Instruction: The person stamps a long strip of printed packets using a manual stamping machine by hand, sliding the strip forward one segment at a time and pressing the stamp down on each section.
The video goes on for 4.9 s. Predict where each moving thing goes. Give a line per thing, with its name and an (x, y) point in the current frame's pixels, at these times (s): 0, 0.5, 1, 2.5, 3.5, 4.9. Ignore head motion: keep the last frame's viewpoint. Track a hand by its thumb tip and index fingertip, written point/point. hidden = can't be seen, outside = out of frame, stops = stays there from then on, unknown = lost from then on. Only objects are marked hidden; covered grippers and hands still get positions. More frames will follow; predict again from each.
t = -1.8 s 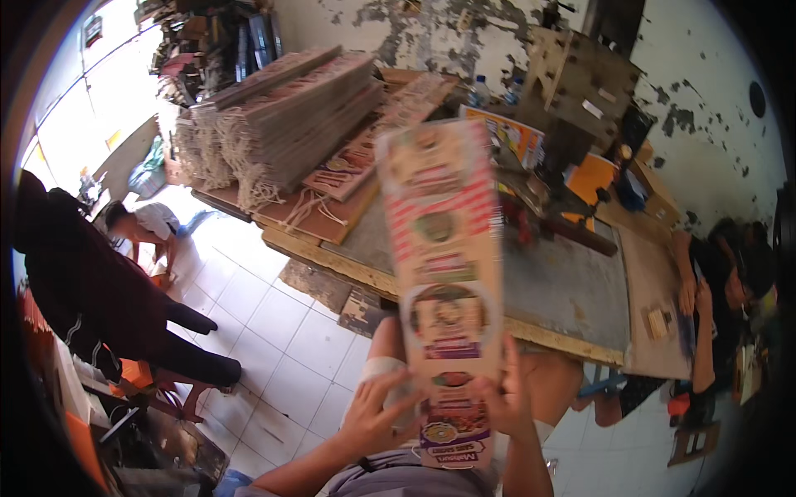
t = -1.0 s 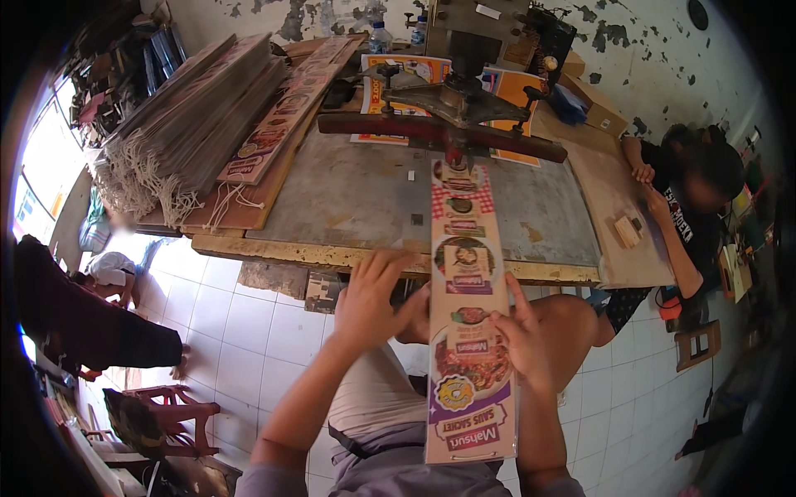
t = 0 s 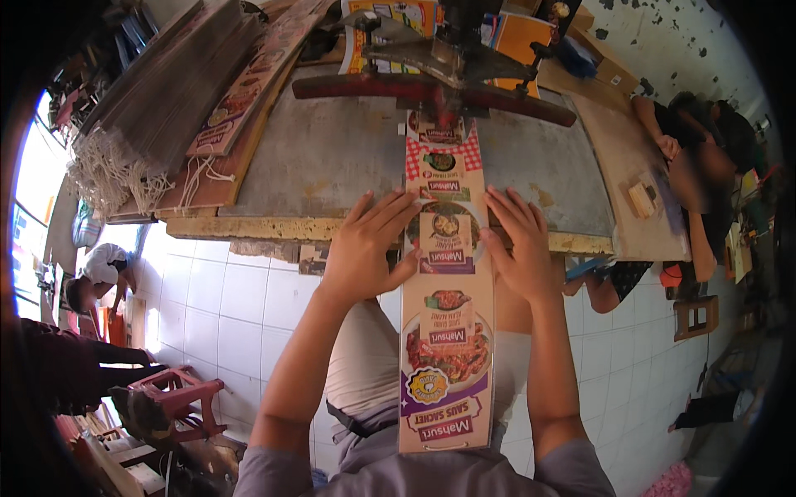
small wooden block: (641, 199) (641, 199) (641, 199) (641, 199) (641, 192) (443, 144)

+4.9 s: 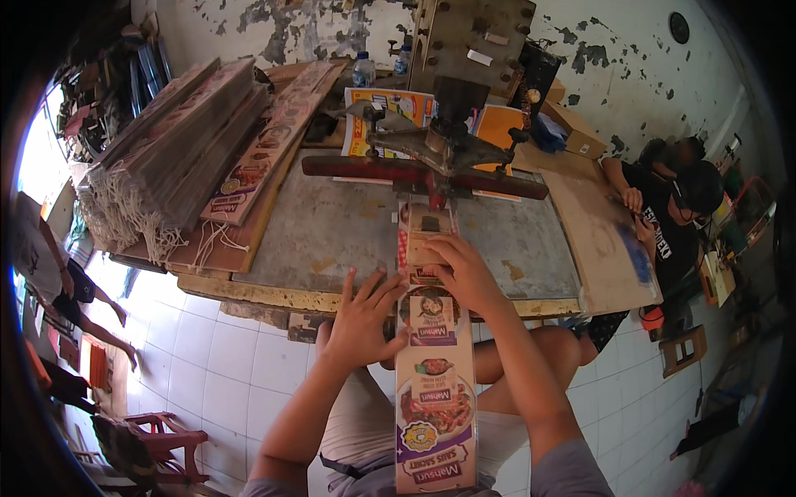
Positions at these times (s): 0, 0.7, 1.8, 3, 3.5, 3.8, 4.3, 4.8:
left hand: (404, 330)/(403, 286) (404, 332)/(402, 290) (406, 333)/(402, 289) (394, 261)/(389, 222) (393, 259)/(389, 222) (393, 259)/(390, 221) (394, 259)/(391, 220) (400, 260)/(395, 216)
right hand: (432, 270)/(429, 247) (432, 260)/(428, 237) (432, 257)/(437, 236) (450, 243)/(449, 219) (450, 241)/(450, 217) (450, 243)/(451, 218) (449, 242)/(450, 218) (456, 242)/(454, 217)

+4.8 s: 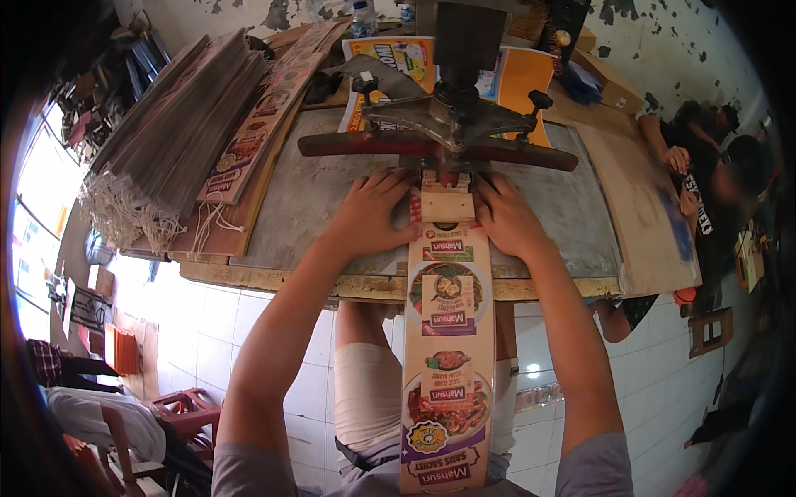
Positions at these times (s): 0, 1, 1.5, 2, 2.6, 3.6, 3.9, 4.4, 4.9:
small wooden block: (446, 203) (446, 203) (444, 203) (511, 271) (656, 231) stops
left hand: (415, 229)/(409, 178) (410, 226)/(402, 177) (427, 257)/(416, 207) (390, 358)/(381, 309) (352, 316)/(317, 288) (344, 309)/(314, 288) (345, 308)/(314, 288) stops
right hand: (481, 206)/(478, 177) (482, 208)/(482, 179) (456, 231)/(458, 206) (521, 322)/(528, 294) (654, 248)/(663, 241) (575, 303)/(593, 278) stops

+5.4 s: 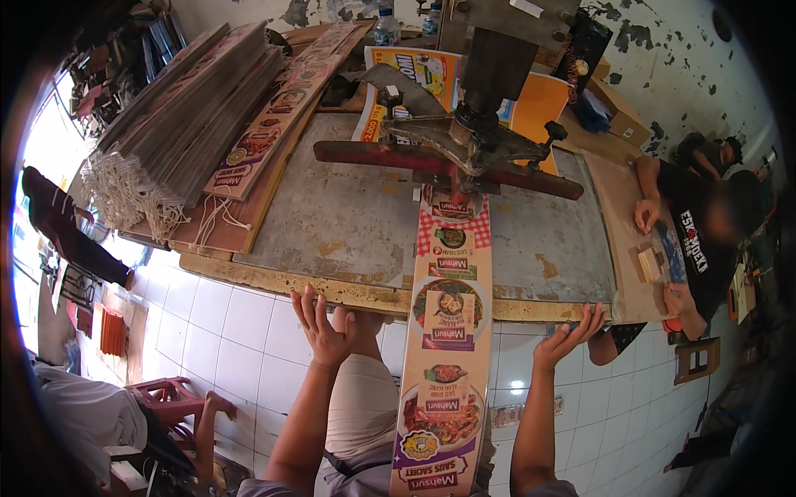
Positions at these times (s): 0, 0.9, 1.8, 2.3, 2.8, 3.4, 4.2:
long printed sauce packet strip: (448, 340) (448, 340) (448, 340) (454, 327) (449, 276) stops
left hand: (350, 312)/(318, 294) (352, 326)/(322, 295) (414, 402)/(416, 373) (420, 387)/(416, 356) (419, 354)/(407, 316) (414, 358)/(404, 320) (409, 370)/(399, 330)
right hand: (569, 325)/(589, 304) (567, 328)/(588, 306) (482, 384)/(498, 344) (490, 367)/(504, 332) (483, 311)/(499, 286) (479, 315)/(495, 290) (476, 329)/(490, 302)

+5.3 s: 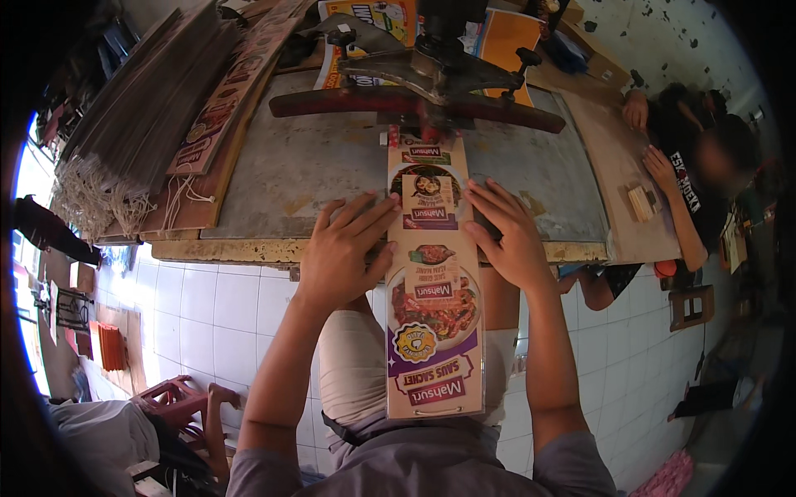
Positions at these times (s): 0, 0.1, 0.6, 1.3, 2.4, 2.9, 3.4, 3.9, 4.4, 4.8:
small wooden block: (641, 203) (641, 203) (641, 203) (641, 203) (638, 203) (623, 202) (441, 208) (423, 166) stops
right hand: (468, 227)/(469, 192) (466, 228)/(469, 193) (464, 231)/(469, 194) (464, 229)/(469, 191) (633, 212)/(642, 197) (622, 224)/(629, 204) (458, 266)/(449, 228) (433, 195)/(424, 166) (436, 193)/(425, 166) (433, 191)/(432, 166)

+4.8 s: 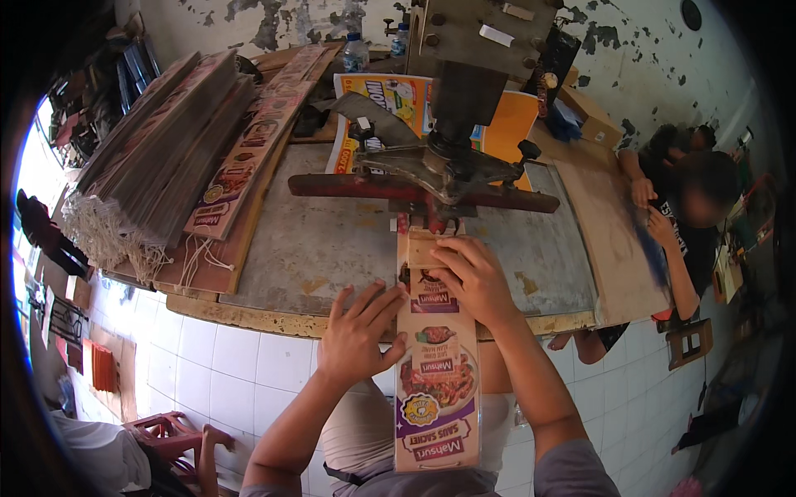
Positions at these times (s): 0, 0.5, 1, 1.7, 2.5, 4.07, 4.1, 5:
small wooden block: (429, 250) (428, 250) (431, 249) (431, 249) (431, 249) (592, 274) (605, 272) (619, 270)
left hand: (400, 334)/(399, 298) (399, 336)/(398, 299) (386, 282)/(386, 243) (391, 279)/(391, 230) (395, 280)/(394, 229) unknown
right hand: (436, 274)/(437, 253) (436, 273)/(438, 253) (471, 253)/(474, 226) (460, 263)/(461, 231) (463, 263)/(463, 237) (597, 295)/(607, 297) (606, 290)/(616, 292) (540, 330)/(544, 305)

